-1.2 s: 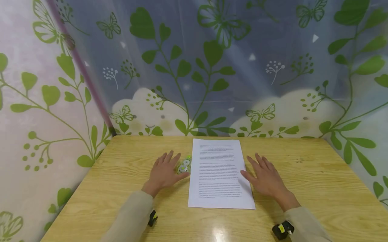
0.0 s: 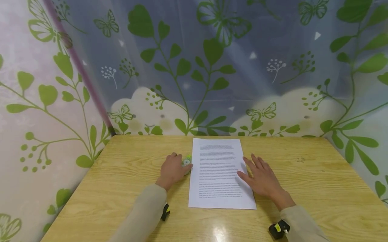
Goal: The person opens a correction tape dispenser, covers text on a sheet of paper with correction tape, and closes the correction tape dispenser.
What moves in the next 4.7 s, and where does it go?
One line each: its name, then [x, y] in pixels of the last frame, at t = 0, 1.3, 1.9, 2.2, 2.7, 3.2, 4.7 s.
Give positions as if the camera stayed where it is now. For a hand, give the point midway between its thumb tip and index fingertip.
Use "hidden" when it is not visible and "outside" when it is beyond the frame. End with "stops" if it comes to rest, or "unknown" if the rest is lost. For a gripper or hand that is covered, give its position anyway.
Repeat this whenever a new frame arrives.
green correction tape dispenser: [187, 162] [185, 159] [193, 152] [198, 156] [206, 160] [213, 163] [216, 165]
left hand: [187, 160] [187, 153] [192, 147] [195, 150] [202, 154] [207, 158] [214, 162]
right hand: [239, 163] [240, 161] [238, 159] [237, 158] [234, 159] [231, 157] [221, 158]

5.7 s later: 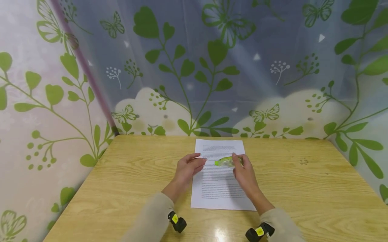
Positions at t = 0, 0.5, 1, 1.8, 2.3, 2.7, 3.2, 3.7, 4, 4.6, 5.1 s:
green correction tape dispenser: [226, 162] [226, 163] [225, 164] [224, 165] [224, 166] [224, 168] [223, 168] [222, 169] [223, 170] [228, 167] [229, 168]
left hand: [203, 155] [211, 160] [214, 162] [215, 165] [214, 168] [214, 172] [216, 173] [218, 174] [219, 173] [207, 164] [200, 156]
right hand: [231, 154] [232, 154] [230, 155] [228, 157] [228, 158] [227, 159] [228, 160] [228, 160] [228, 161] [230, 160] [232, 160]

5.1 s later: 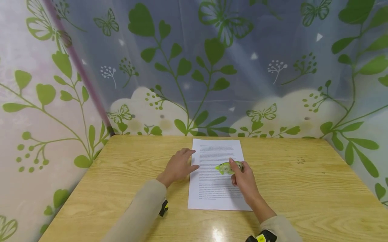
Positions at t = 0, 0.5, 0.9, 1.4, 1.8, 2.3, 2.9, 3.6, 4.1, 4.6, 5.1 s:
green correction tape dispenser: [226, 168] [227, 169] [226, 171] [227, 171] [232, 160] [226, 148] [216, 145] [210, 147] stops
right hand: [229, 160] [230, 161] [230, 162] [230, 162] [235, 153] [228, 140] [215, 140] [208, 141] stops

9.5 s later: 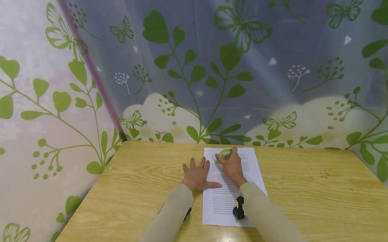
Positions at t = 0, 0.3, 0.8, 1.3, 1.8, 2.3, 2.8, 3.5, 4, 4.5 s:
green correction tape dispenser: [225, 155] [225, 155] [227, 155] [229, 155] [231, 156] [232, 156] [235, 156] [238, 156] [241, 156] [243, 156]
right hand: [221, 150] [221, 150] [223, 151] [225, 151] [227, 151] [228, 151] [230, 151] [234, 152] [236, 152] [239, 151]

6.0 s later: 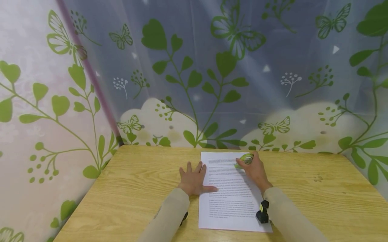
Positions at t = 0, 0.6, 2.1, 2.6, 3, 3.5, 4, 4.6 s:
green correction tape dispenser: [246, 160] [248, 160] [254, 160] [256, 161] [262, 161] [238, 157] [221, 160] [220, 161]
right hand: [241, 155] [243, 154] [248, 154] [251, 155] [259, 152] [235, 151] [216, 155] [215, 156]

